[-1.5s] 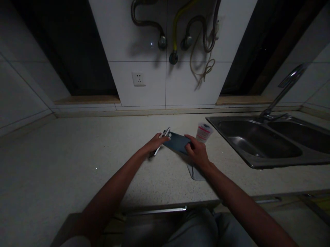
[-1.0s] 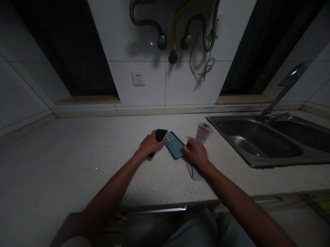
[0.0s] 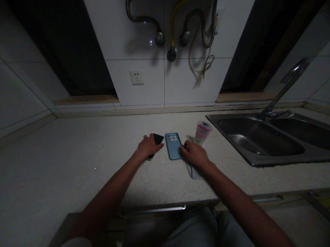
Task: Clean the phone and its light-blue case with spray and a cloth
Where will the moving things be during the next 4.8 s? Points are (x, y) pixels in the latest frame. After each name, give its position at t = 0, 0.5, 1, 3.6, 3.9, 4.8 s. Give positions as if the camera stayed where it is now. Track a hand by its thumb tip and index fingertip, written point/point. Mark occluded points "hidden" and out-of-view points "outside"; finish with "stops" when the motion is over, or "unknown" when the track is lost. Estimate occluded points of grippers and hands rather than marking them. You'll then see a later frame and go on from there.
light-blue phone case: (174, 146) (171, 150) (164, 145) stops
black-screened smartphone: (156, 141) (158, 143) (158, 142) (152, 148) stops
translucent cleaner bottle with pink label: (202, 133) (202, 133) (202, 133) (194, 141) (199, 140) (207, 135)
small gray cloth: (194, 172) (194, 172) (194, 172) (194, 172) (194, 172) (192, 163)
left hand: (163, 144)/(153, 137) (163, 143)/(153, 138) (163, 143)/(154, 138) (183, 152)/(188, 149) (181, 146)/(185, 142) (193, 164)/(192, 166)
right hand: (181, 148)/(185, 149) (180, 156)/(175, 148) (191, 143)/(188, 141) (201, 131)/(198, 133) (205, 129)/(202, 131) (216, 129)/(211, 131)

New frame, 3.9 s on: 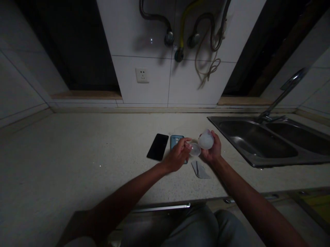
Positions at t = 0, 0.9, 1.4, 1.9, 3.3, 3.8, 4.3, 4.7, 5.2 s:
translucent cleaner bottle with pink label: (206, 140) (211, 136) (214, 136) (213, 136) (213, 137) (213, 137) (213, 136) (213, 136) (206, 137)
small gray cloth: (200, 169) (200, 162) (188, 157) (189, 156) (193, 157) (196, 164) (189, 154) (189, 155) (190, 158)
left hand: (192, 146)/(192, 142) (201, 163)/(200, 165) (192, 149)/(191, 145) (187, 154)/(196, 147) (200, 165)/(191, 152) (201, 161)/(199, 162) (185, 140)/(191, 145) (186, 146)/(192, 146) (183, 145)/(193, 146)
right hand: (211, 131)/(208, 132) (221, 131)/(216, 132) stops

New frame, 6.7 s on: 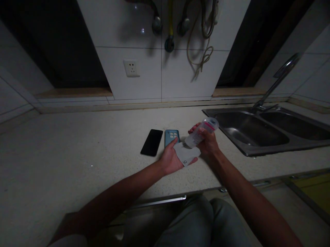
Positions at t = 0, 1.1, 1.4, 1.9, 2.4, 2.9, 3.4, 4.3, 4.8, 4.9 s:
translucent cleaner bottle with pink label: (201, 133) (210, 131) (207, 130) (203, 132) (204, 135) (214, 128) stops
small gray cloth: (187, 154) (179, 148) (181, 151) (181, 154) (184, 156) (186, 157) (180, 147) (179, 151) stops
left hand: (177, 138)/(190, 140) (177, 139)/(180, 139) (179, 140)/(185, 139) (180, 143)/(185, 141) (184, 146)/(187, 146) (184, 145)/(193, 147) (177, 137)/(183, 136) (179, 134)/(183, 135) (179, 135)/(181, 130) (179, 134)/(181, 130)
right hand: (199, 129)/(198, 126) (220, 121)/(213, 122) (214, 121)/(208, 123) (193, 130)/(196, 127) (192, 136)/(196, 132) (205, 125)/(210, 124) (220, 129)/(226, 130) (183, 145)/(179, 139) stops

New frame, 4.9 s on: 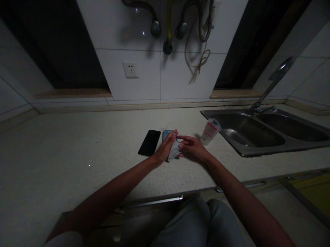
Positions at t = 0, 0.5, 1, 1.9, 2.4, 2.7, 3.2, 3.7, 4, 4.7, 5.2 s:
light-blue phone case: (166, 134) (172, 144) (169, 146) (182, 157) (181, 153) (181, 154) (183, 156) (175, 153) (173, 145) (172, 146) (173, 150)
small gray cloth: (175, 150) (188, 141) (185, 151) (183, 138) (187, 134) (176, 140) (176, 139) (174, 140) (173, 152) (175, 152) (173, 134)
left hand: (176, 135)/(178, 131) (170, 142)/(170, 140) (166, 145)/(167, 138) (177, 140)/(184, 141) (171, 134)/(184, 137) (172, 134)/(184, 136) (174, 136)/(184, 138) (168, 134)/(178, 136) (164, 132)/(176, 134) stops
right hand: (180, 146)/(177, 138) (189, 135)/(188, 129) (182, 142)/(179, 138) (188, 136)/(189, 129) (190, 137)/(188, 130) (181, 144)/(174, 138) (180, 144)/(174, 140) (176, 155)/(168, 153) (175, 168)/(166, 167) (181, 165)/(178, 166) (178, 139)/(172, 137)

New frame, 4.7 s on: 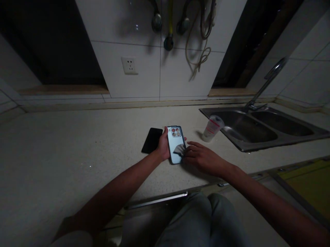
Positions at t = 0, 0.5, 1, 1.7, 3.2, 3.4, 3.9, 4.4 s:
small gray cloth: (180, 150) (176, 132) (175, 132) (177, 132) (179, 153) (179, 155) (181, 145) (185, 145)
left hand: (167, 128)/(180, 131) (169, 128)/(180, 132) (169, 128)/(181, 130) (171, 127)/(183, 134) (169, 128)/(184, 136) (169, 128)/(183, 134) (174, 129)/(182, 133) (181, 133)/(180, 136)
right hand: (186, 162)/(183, 163) (181, 136)/(176, 135) (180, 137)/(171, 137) (180, 139)/(172, 136) (184, 162)/(178, 159) (186, 162)/(179, 160) (184, 147)/(180, 144) (185, 145)/(183, 142)

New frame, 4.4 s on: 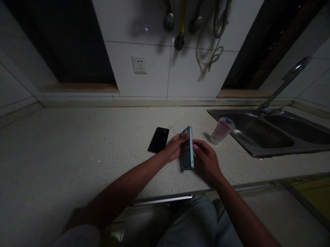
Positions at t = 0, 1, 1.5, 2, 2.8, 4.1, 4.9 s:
light-blue phone case: (187, 148) (189, 149) (187, 153) (186, 153) (184, 153) (182, 151) (181, 151)
small gray cloth: (193, 146) (201, 147) (209, 135) (178, 136) (189, 147) (170, 155) (173, 164)
left hand: (189, 134)/(187, 137) (183, 135)/(188, 130) (178, 127)/(193, 134) unknown
right hand: (193, 146)/(191, 143) (198, 145)/(200, 143) (212, 141)/(216, 137) (186, 146)/(174, 138) (197, 164)/(184, 157) (173, 173)/(161, 166) (184, 168)/(178, 163)

